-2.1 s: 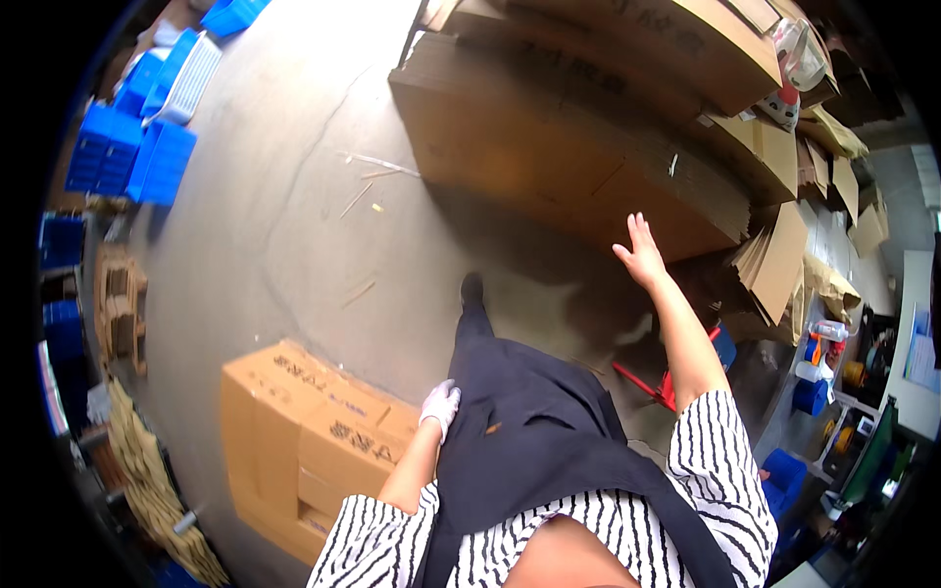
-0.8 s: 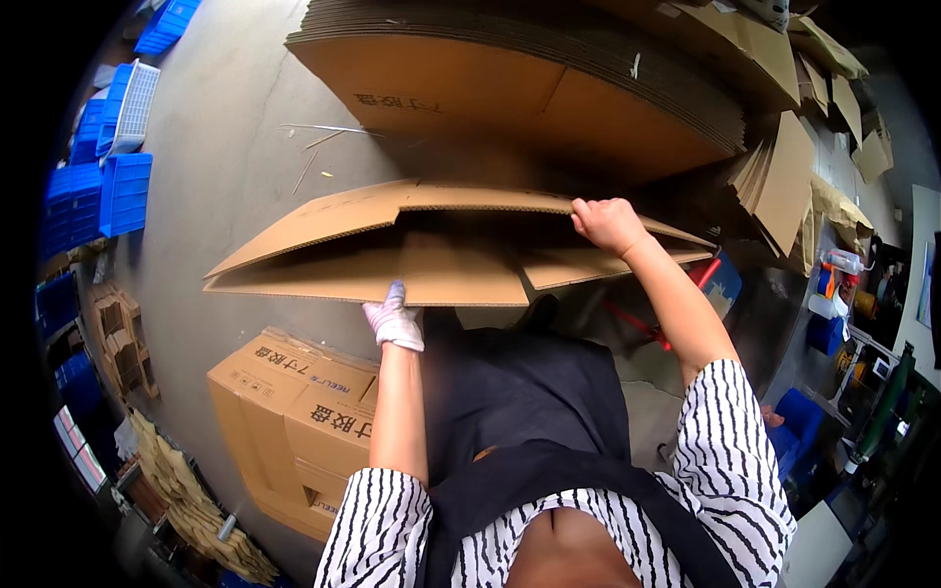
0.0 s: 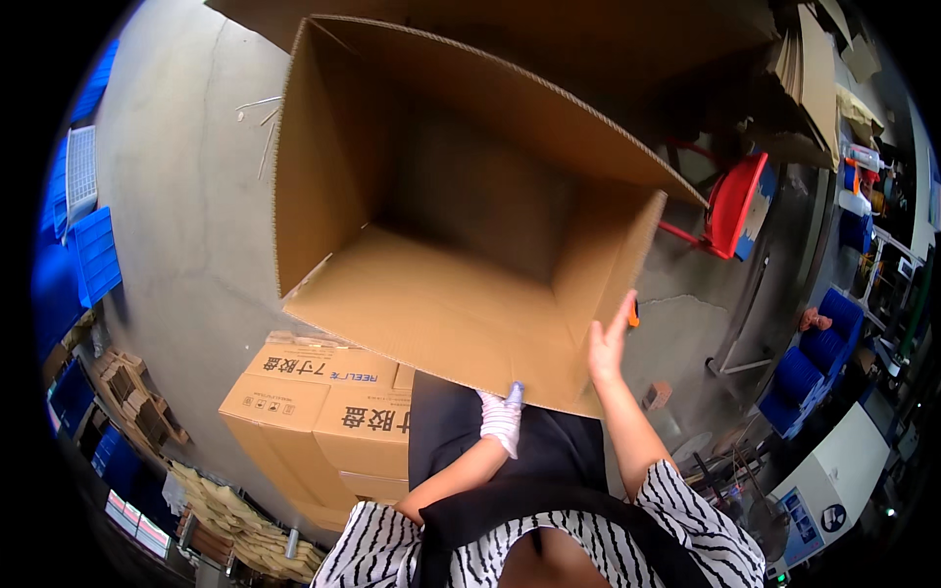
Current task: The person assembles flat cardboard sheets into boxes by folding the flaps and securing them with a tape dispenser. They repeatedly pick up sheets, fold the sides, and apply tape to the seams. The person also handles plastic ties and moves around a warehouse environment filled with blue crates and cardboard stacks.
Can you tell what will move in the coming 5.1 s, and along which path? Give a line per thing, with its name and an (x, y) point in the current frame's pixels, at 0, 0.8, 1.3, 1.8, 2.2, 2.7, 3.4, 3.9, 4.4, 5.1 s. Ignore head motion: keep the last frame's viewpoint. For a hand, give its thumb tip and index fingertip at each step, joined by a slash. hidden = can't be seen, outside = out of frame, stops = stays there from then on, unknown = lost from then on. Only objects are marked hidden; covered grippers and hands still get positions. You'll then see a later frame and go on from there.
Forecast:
brown cardboard box: (463, 220) (423, 215) (421, 203) (482, 239) (505, 203) (468, 212) (485, 205) (481, 212) stops
blue and orange tape dispenser: (634, 313) (634, 313) (630, 312) (613, 294) (739, 205) (549, 212) (472, 225) (493, 225) (501, 222) (466, 221)
left hand: (519, 385)/(479, 370) (365, 284)/(356, 259) (347, 299)/(340, 275) (367, 329)/(354, 299) (433, 235)/(422, 206) (346, 157)/(327, 156) (411, 169)/(388, 152) (456, 209)/(470, 206) (457, 205)/(472, 208) (404, 186)/(408, 187)
right hand: (591, 322)/(631, 289) (652, 298)/(654, 291) (630, 312)/(629, 311) (617, 317)/(614, 309) (783, 234)/(790, 207) (561, 214)/(571, 201) (500, 215)/(515, 215) (521, 220)/(530, 220) (532, 216)/(533, 220) (496, 244)/(502, 220)

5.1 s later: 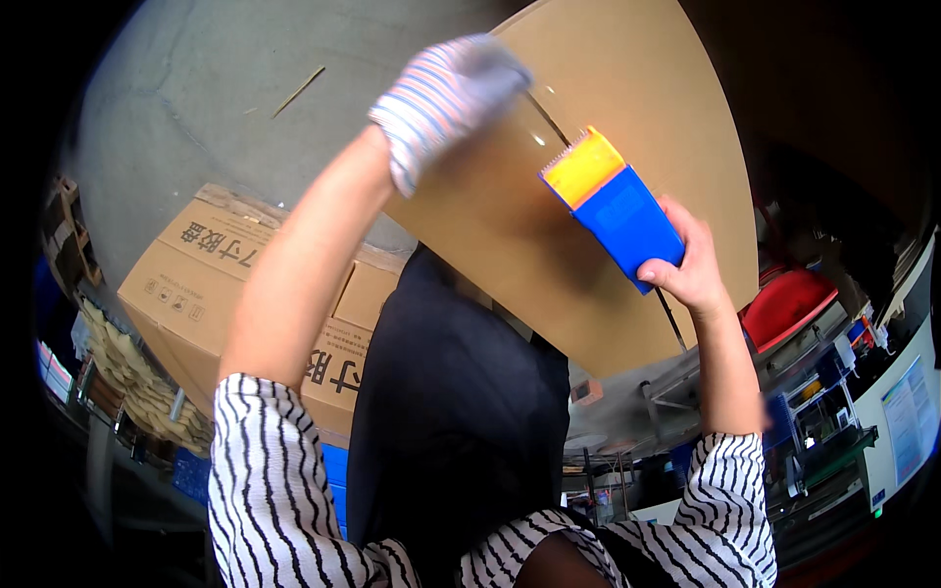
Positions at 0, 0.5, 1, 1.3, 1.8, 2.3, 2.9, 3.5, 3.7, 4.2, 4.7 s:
brown cardboard box: (581, 176) (581, 176) (588, 169) (587, 202) (578, 222) (578, 216) (548, 194) (537, 179) (544, 178) (509, 141) (570, 63)
blue and orange tape dispenser: (615, 209) (607, 186) (606, 190) (591, 181) (704, 409) (684, 391) (634, 310) (697, 323) (700, 316) (743, 303) (725, 375)
left hand: (518, 76)/(519, 79) (437, 12)/(427, 10) (545, 25)/(522, 34) (512, 19)/(473, 29) (482, 4)/outside (679, 322)/(702, 306) (677, 318)/(700, 302) (605, 161)/(637, 134) (513, 9)/outside (153, 20)/(201, 1) (330, 405)/(326, 367)
right hand: (635, 270)/(635, 220) (616, 221)/(631, 199) (615, 222)/(626, 203) (598, 214)/(605, 190) (705, 424)/(711, 416) (688, 405)/(692, 392) (635, 305)/(639, 307) (680, 317)/(676, 315) (678, 311)/(677, 309) (707, 312)/(702, 299) (706, 385)/(716, 374)

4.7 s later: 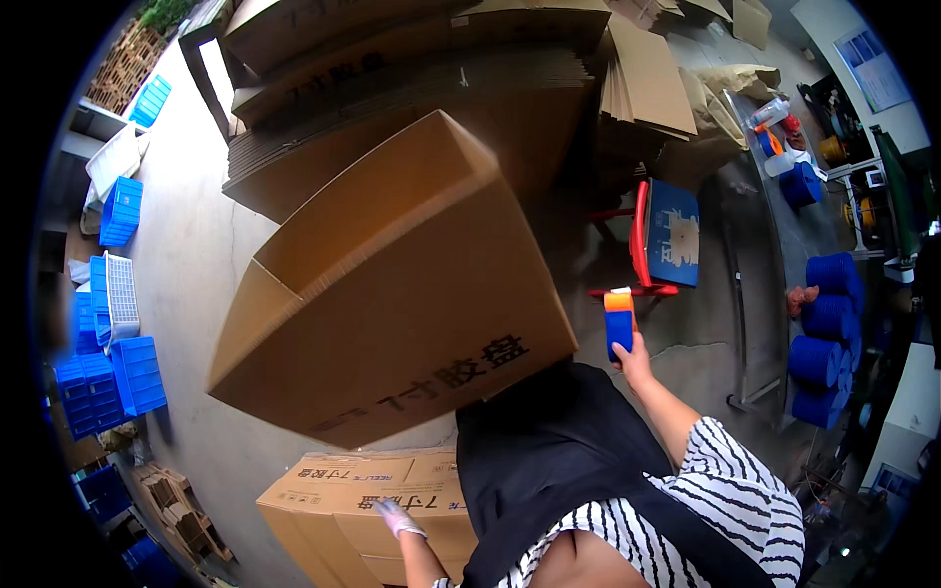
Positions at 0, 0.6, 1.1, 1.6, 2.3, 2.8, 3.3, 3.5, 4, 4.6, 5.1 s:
blue and orange tape dispenser: (619, 323) (650, 342) (645, 285) (705, 139) (664, 210) (503, 260) (487, 250) (462, 258) (440, 269) (491, 215) (461, 235)
small flat cardboard sheet: (651, 76) (651, 76) (651, 76) (650, 86) (437, 131) (438, 268) (451, 297) (439, 292) stops
left hand: (399, 523)/(389, 501) (430, 353)/(424, 346) (628, 135)/(628, 105) (627, 142)/(633, 112) (333, 220)/(327, 204) (407, 268)/(398, 251) (427, 308)/(403, 311) (432, 299)/(401, 302) (429, 298)/(395, 302) stops
right hand: (609, 344)/(618, 331) (652, 350)/(650, 350) (656, 285)/(656, 292) (711, 142)/(704, 152) (683, 213)/(672, 215) (513, 253)/(513, 261) (479, 247)/(491, 253) (460, 252)/(468, 257) (438, 269)/(452, 263) (488, 216)/(502, 212) (458, 235)/(470, 226)

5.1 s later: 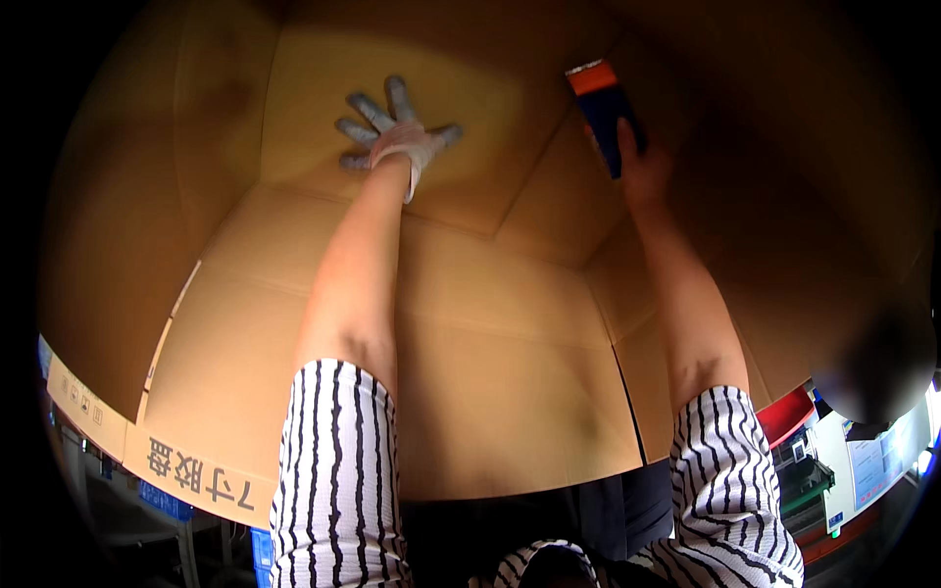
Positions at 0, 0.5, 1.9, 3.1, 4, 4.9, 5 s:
brown cardboard box: (456, 265) (456, 265) (456, 265) (456, 265) (540, 171) (567, 425) (567, 425)
blue and orange tape dispenser: (604, 118) (591, 220) (586, 158) (582, 232) (676, 334) (433, 585) (451, 583)
small flat cardboard sheet: (470, 132) (481, 140) (481, 140) (481, 140) (583, 156) outside hidden
left hand: (456, 132)/(387, 84) (446, 181)/(424, 159) (412, 97)/(399, 93) (515, 216)/(519, 200) (328, 298)/(325, 272) outside outside
right hand: (610, 121)/(627, 120) (608, 236)/(590, 224) (576, 179)/(596, 175) (582, 250)/(600, 232) (643, 336)/(656, 323) outside/(440, 580) (418, 576)/(414, 567)

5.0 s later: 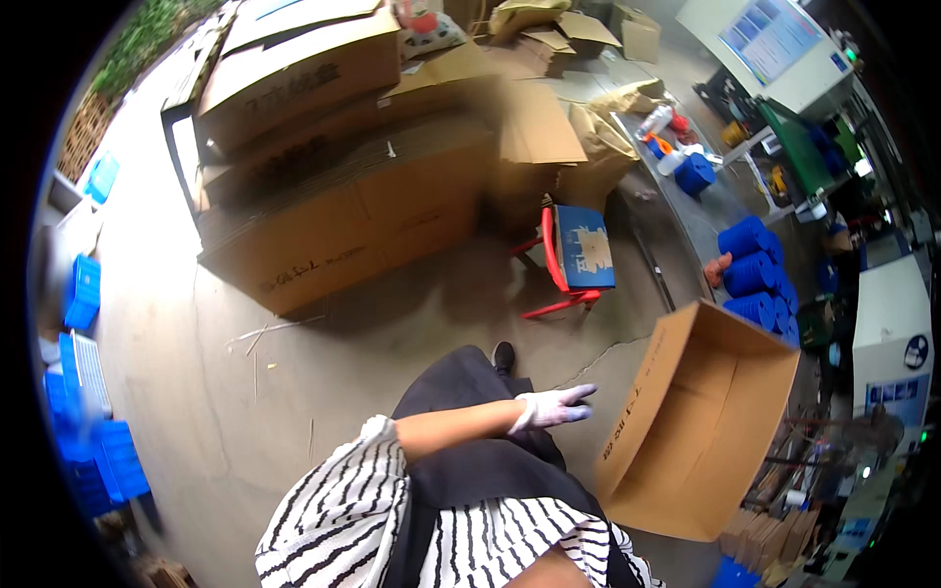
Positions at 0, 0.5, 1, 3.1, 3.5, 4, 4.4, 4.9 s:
brown cardboard box: (360, 228) (360, 228) (322, 188) (352, 322) (344, 325) (371, 344) (332, 313) (352, 342)
blue and orange tape dispenser: (639, 517) (540, 338) (474, 218) (412, 334) (426, 337) (439, 290) (404, 213) (401, 323)
left hand: (590, 413)/(592, 386) (358, 278)/(342, 270) (313, 243)/(294, 219) (434, 377)/(405, 365) (275, 381)/(256, 382) (353, 382)/(346, 383) (281, 401)/(272, 387) (288, 338)/(283, 339)
right hand: (643, 552)/(640, 553) (559, 325)/(560, 313) (483, 217)/(476, 220) (429, 321)/(435, 321) (431, 344)/(434, 334) (442, 295)/(448, 293) (408, 223)/(414, 223) (410, 337)/(414, 320)

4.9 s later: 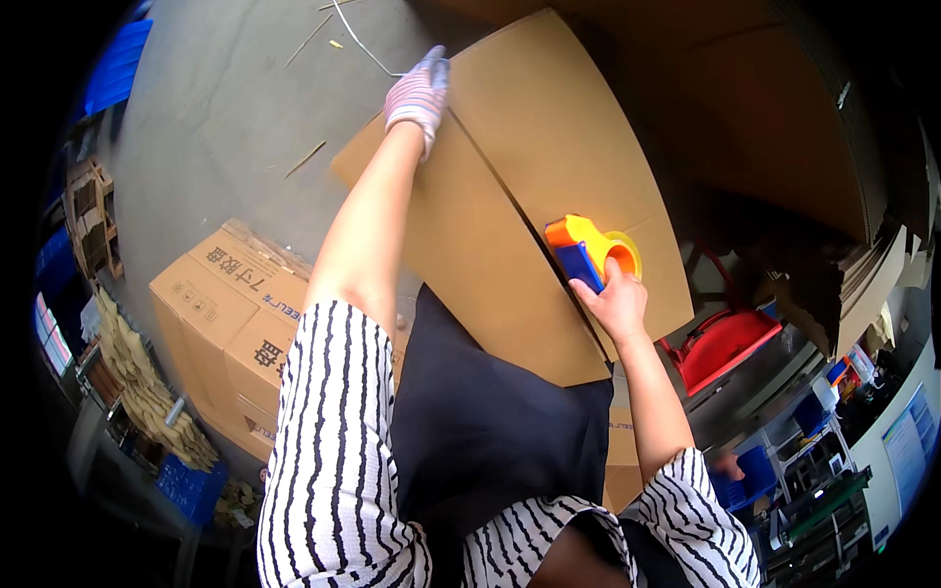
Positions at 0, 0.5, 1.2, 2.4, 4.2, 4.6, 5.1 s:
brown cardboard box: (515, 206) (505, 194) (488, 186) (513, 189) (479, 253) (478, 277) (558, 240)
blue and orange tape dispenser: (591, 253) (515, 218) (514, 213) (622, 359) (662, 334) (696, 386) (731, 446)
left hand: (433, 63)/(426, 51) (446, 72)/(432, 51) (470, 125)/(467, 134) (441, 61)/(435, 25) (348, 34)/(341, 41) (86, 382)/(89, 339) (383, 438)/(390, 421)
right hand: (576, 285)/(605, 275) (512, 248)/(524, 223) (512, 239)/(524, 223) (621, 377)/(635, 356) (642, 318)/(636, 308) (763, 408)/(755, 381) (731, 448)/(723, 444)

